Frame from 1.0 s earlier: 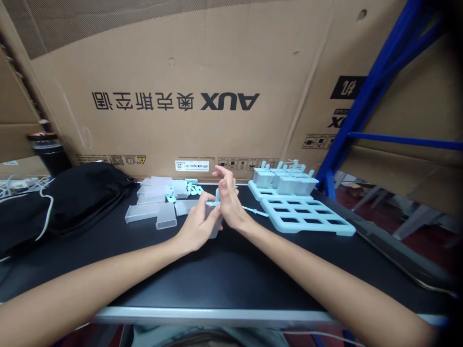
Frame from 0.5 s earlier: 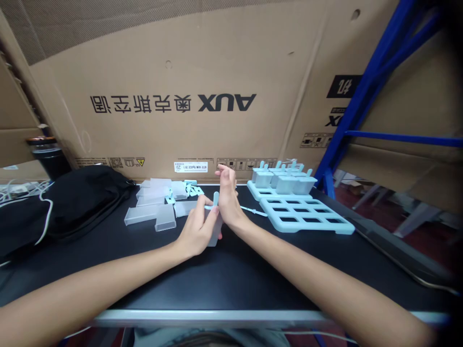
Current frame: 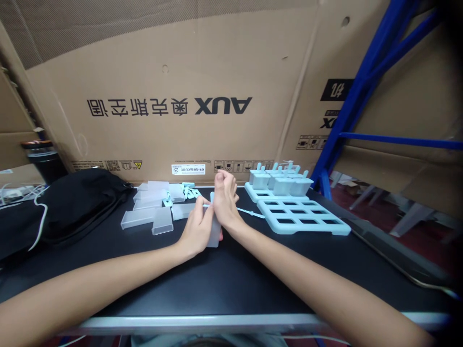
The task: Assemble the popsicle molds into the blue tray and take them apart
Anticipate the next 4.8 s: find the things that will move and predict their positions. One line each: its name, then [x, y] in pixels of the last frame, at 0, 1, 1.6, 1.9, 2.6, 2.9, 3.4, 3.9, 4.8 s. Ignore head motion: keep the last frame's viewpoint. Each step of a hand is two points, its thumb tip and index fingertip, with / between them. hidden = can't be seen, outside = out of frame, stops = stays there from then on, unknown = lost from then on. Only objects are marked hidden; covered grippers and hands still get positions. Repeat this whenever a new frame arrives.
translucent popsicle mold with blue lid and stick: [213, 222] [219, 213] [222, 207] [226, 206] [214, 205] [217, 206] [214, 206] [211, 207] [226, 209]
left hand: [213, 203]/[212, 210] [222, 203]/[219, 208] [225, 202]/[221, 203] [228, 208]/[226, 206] [216, 203]/[214, 206] [222, 205]/[218, 206] [218, 205]/[217, 207] [220, 208]/[221, 200] [225, 226]/[225, 194]
right hand: [218, 177]/[216, 174] [229, 173]/[220, 175] [242, 171]/[225, 172] [253, 163]/[225, 165] [222, 187]/[210, 189] [224, 176]/[210, 178] [219, 182]/[209, 180] [210, 190]/[211, 186] [219, 213]/[228, 195]

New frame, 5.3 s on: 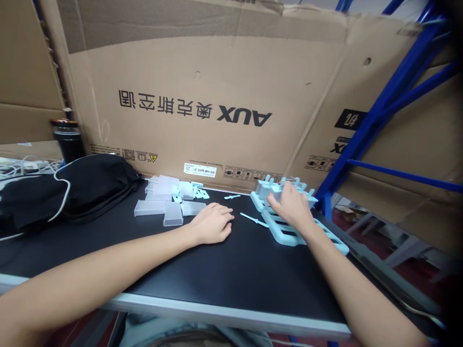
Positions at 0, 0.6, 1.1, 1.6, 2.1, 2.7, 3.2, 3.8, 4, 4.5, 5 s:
translucent popsicle cup: [193, 208] [193, 208] [193, 208] [193, 208] [193, 208] [189, 205] [218, 210] [221, 201] [225, 196] [235, 223] [228, 228]
blue slotted mold lid: hidden hidden hidden hidden hidden [223, 226] [222, 224] [222, 222] [226, 218] [243, 197] [229, 218]
blue popsicle stick: [254, 220] [254, 220] [254, 220] [254, 220] [254, 220] [243, 218] [255, 221] [255, 221] [255, 221] [255, 221] [250, 220]
left hand: [231, 225]/[234, 221] [225, 230]/[239, 235] [230, 238]/[239, 239] [231, 245]/[241, 245] [231, 222]/[230, 218] [216, 216]/[222, 214] [211, 213]/[213, 207] [221, 207]/[224, 192] [222, 203]/[228, 188] [230, 234]/[252, 207] [227, 237]/[241, 217]
right hand: [270, 192]/[278, 189] [270, 194]/[278, 190] [269, 194]/[277, 188] [268, 194]/[277, 188] [265, 191]/[280, 177] [248, 222]/[243, 221] [233, 219]/[227, 212] [233, 226]/[225, 222] [237, 222]/[228, 217] [249, 204]/[253, 202] [235, 226]/[235, 227]

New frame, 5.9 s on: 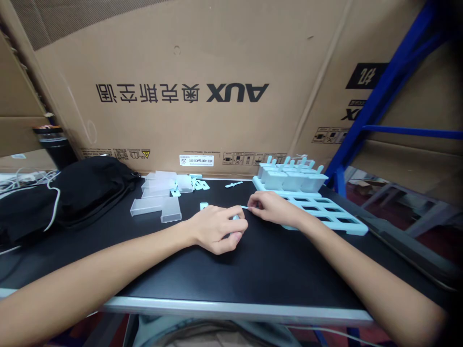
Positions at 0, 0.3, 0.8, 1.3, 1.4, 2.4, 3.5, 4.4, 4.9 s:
translucent popsicle cup: [225, 226] [224, 228] [216, 219] [224, 210] [225, 210] [233, 210] [237, 215] [234, 214] [232, 208]
blue slotted mold lid: [235, 220] [232, 224] [223, 214] [226, 205] [226, 204] [236, 198] [240, 202] [237, 200] [234, 195]
blue popsicle stick: [246, 208] [244, 206] [249, 189] [241, 191] [235, 196] [244, 196] [249, 197] [241, 196] [235, 189]
left hand: [239, 236]/[238, 234] [237, 216]/[239, 230] [228, 207]/[229, 216] [237, 206]/[233, 203] [235, 202]/[232, 201] [239, 217]/[240, 190] [240, 223]/[239, 203] [238, 223]/[231, 200] [229, 209]/[229, 199]
right hand: [251, 209]/[251, 210] [247, 207]/[249, 208] [247, 192]/[249, 193] [245, 191]/[252, 204] [241, 196]/[246, 207] [247, 194]/[251, 203] [256, 199]/[254, 204] [238, 204]/[236, 177] [231, 204]/[234, 195]

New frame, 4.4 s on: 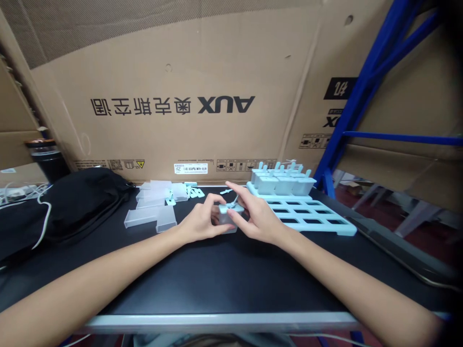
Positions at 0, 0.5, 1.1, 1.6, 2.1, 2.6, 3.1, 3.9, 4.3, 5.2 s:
translucent popsicle cup: [228, 221] [226, 215] [274, 192] [271, 190] [270, 194] [270, 192] [275, 194] stops
blue slotted mold lid: [230, 207] [227, 202] [276, 183] [272, 182] [270, 186] [271, 184] [276, 185] stops
blue popsicle stick: [233, 203] [228, 196] hidden hidden hidden [276, 178] stops
left hand: [232, 229]/[224, 208] [223, 216]/[222, 206] [214, 218]/[215, 218] [221, 218]/[218, 219] [222, 222]/[218, 227] [229, 221]/[231, 227] [214, 202]/[222, 204] [200, 216]/[203, 217] [213, 212]/[216, 220] [216, 232]/[225, 226]
right hand: [231, 211]/[227, 185] [225, 212]/[227, 202] [271, 183]/[280, 181] [264, 194]/[276, 184] [269, 203]/[276, 183] [278, 180]/[280, 165] [221, 223]/[218, 214] [225, 222]/[224, 225] unknown

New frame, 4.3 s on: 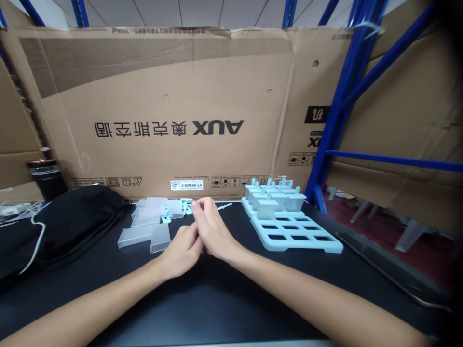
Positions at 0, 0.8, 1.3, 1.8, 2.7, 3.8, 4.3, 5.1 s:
translucent popsicle cup: [160, 238] [160, 238] [160, 238] [160, 238] [164, 241] [220, 228] [215, 228] [209, 226]
blue slotted mold lid: hidden hidden hidden hidden [227, 226] [229, 223] [221, 222] [215, 221]
left hand: [206, 231]/[209, 239] [209, 252]/[219, 246] [202, 269]/[216, 262] [204, 259]/[220, 250] [160, 246]/[180, 245] [231, 238]/[229, 220] [224, 235]/[217, 216] [220, 226]/[214, 218]

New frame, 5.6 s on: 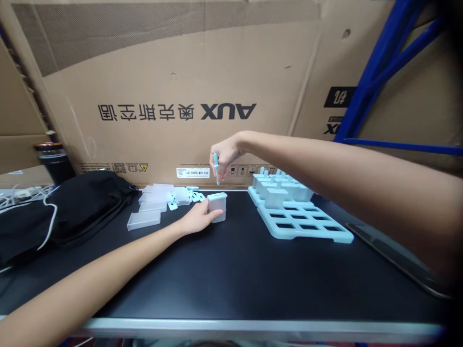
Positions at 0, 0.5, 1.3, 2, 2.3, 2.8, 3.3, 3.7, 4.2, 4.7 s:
translucent popsicle cup: [217, 209] [216, 210] [318, 202] [294, 200] stops
blue slotted mold lid: [217, 196] [215, 199] [317, 186] [296, 192] stops
blue popsicle stick: [216, 168] [218, 194] [319, 180] [298, 184] stops
translucent popsicle cup: [182, 196] [182, 196] [182, 196] [182, 196] [182, 196] [182, 196] [179, 194] [187, 196] [215, 202] [219, 206]
blue slotted mold lid: hidden hidden hidden hidden hidden hidden hidden hidden [220, 215] [229, 220]
left hand: [222, 211]/[212, 213] [222, 212]/[216, 212] [221, 225]/[224, 225] [221, 225]/[224, 226] [221, 225]/[224, 226] [221, 224]/[222, 224] [197, 206]/[193, 200] [195, 206]/[199, 205] [211, 207]/[216, 207] [222, 223]/[222, 216]
right hand: [218, 185]/[217, 179] [221, 207]/[204, 195] [324, 192]/[311, 189] [302, 191]/[295, 188] [298, 189]/[296, 192] [296, 184]/[298, 183] [215, 193]/[211, 189] [220, 203]/[222, 203] [221, 211]/[226, 212] [222, 201]/[226, 202]

